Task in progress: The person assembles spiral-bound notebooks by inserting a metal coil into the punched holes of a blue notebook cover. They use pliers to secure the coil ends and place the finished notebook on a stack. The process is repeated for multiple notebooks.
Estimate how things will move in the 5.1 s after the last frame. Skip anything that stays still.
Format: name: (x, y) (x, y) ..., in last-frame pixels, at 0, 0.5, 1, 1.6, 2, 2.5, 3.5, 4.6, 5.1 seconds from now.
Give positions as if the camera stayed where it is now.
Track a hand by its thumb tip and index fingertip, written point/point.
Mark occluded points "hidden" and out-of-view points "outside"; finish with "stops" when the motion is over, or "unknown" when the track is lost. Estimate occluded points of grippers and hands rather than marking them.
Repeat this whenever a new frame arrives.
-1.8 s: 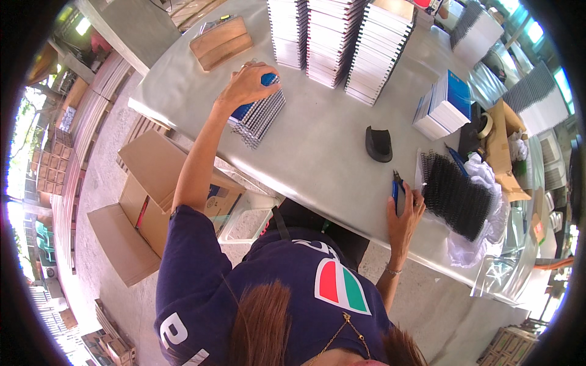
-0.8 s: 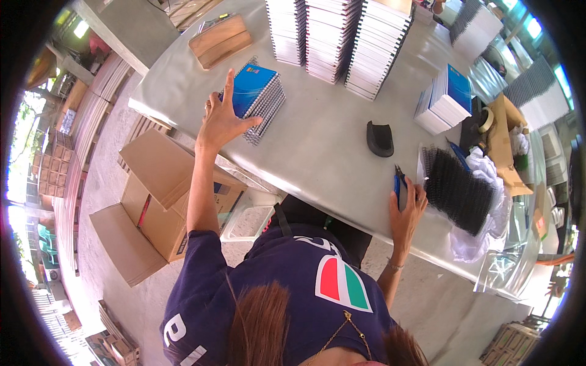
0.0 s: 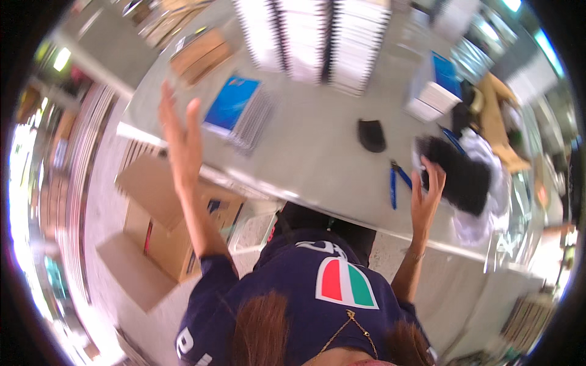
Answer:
small blue notebook: (445, 75) (438, 70) (376, 136) (339, 169) (337, 173) (330, 169) (333, 169) stops
left hand: (194, 104)/(167, 87) (303, 160)/(306, 141) (352, 150)/(372, 130) (325, 168)/(339, 162) (340, 179)/(335, 166) (357, 184)/(335, 170) (350, 181)/(345, 171) (347, 178)/(346, 169) (347, 173)/(350, 164)
right hand: (414, 170)/(422, 156) (446, 77)/(446, 92) (400, 144)/(402, 133) (430, 174)/(441, 171) (429, 175)/(433, 171) (429, 175)/(434, 173) (368, 181)/(371, 175) (363, 186)/(365, 184) (361, 180)/(367, 171)

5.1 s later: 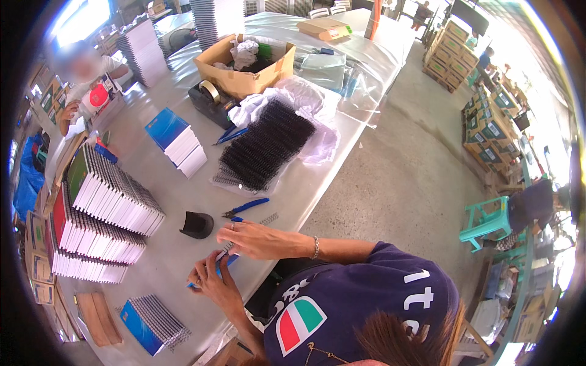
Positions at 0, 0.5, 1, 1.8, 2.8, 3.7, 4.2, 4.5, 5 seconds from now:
black curved rubber pad: (197, 225) (197, 225) (197, 225) (214, 259) (215, 236) (216, 270) (220, 288) (216, 278) (209, 276)
small blue notebook: (215, 269) (217, 265) (214, 270) (204, 282) (205, 283) (198, 289) (202, 289) stops
black spiral coil: (249, 233) (248, 231) (238, 246) (238, 258) (244, 260) (235, 276) (237, 281) (237, 276) (235, 273)
left hand: (223, 260)/(216, 254) (220, 262)/(203, 253) (224, 266)/(201, 272) (219, 276)/(181, 282) (212, 280)/(185, 280) (211, 282)/(187, 282) (215, 284)/(192, 281) (220, 282)/(188, 279) (219, 284)/(183, 274)
right hand: (231, 254)/(224, 245) (232, 249)/(229, 244) (225, 238)/(219, 234) (225, 252)/(227, 247) (225, 256)/(217, 236) (224, 272)/(227, 268) (227, 285)/(229, 271) (224, 272)/(228, 268) (231, 285)/(228, 274)

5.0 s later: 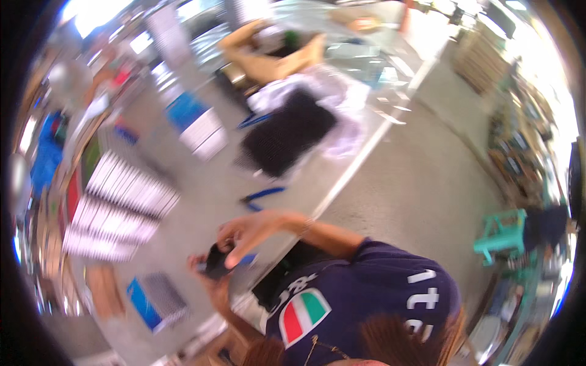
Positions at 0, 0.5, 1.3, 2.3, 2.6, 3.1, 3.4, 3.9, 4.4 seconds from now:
blue-handled pliers: (257, 198) (257, 198) (259, 204) (227, 277) (229, 279) (245, 282) (264, 230) (252, 199) (253, 199)
black curved rubber pad: (218, 261) (230, 249) (220, 236) stops
small blue notebook: (212, 268) (215, 271) (218, 255) (220, 257) (220, 259) (220, 258) (182, 292) (133, 313) (141, 309)
black spiral coil: (245, 259) (244, 256) (230, 235) (229, 236) (229, 238) (227, 235) (183, 251) (125, 308) (133, 305)
left hand: (228, 268)/(194, 254) (246, 262)/(204, 245) (221, 254)/(212, 250) (220, 258)/(216, 248) (221, 262)/(216, 250) (229, 267)/(218, 253) (188, 282)/(178, 274) (132, 317)/(130, 318) (141, 320)/(142, 318)
right hand: (238, 273)/(237, 260) (235, 256)/(242, 242) (265, 210)/(258, 189) (238, 276)/(223, 264) (239, 279)/(224, 266) (239, 277)/(233, 268) (260, 233)/(249, 220) (254, 201)/(245, 193) (253, 201)/(246, 194)

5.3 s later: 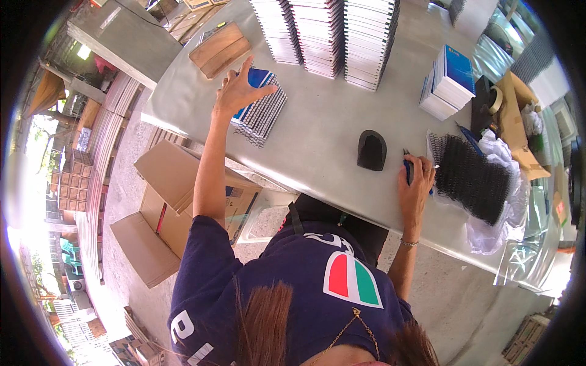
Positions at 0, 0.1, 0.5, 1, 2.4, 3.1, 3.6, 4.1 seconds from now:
small blue notebook: (459, 70) (459, 70) (459, 70) (478, 72) (349, 179) (344, 173) (344, 171) (344, 167)
black spiral coil: hidden hidden hidden hidden (452, 191) (391, 190) (391, 192) (397, 190)
left hand: (276, 91)/(249, 56) (275, 91)/(249, 57) (279, 90)/(250, 51) (355, 158)/(360, 123) (368, 193)/(352, 174) (367, 190)/(355, 172) (365, 186)/(354, 170) (358, 176)/(351, 163)
right hand: (405, 169)/(410, 159) (405, 169)/(409, 159) (448, 126)/(455, 119) (478, 90)/(483, 91) (443, 188)/(452, 184) (383, 188)/(387, 182) (379, 190)/(380, 181) (371, 183)/(380, 177)

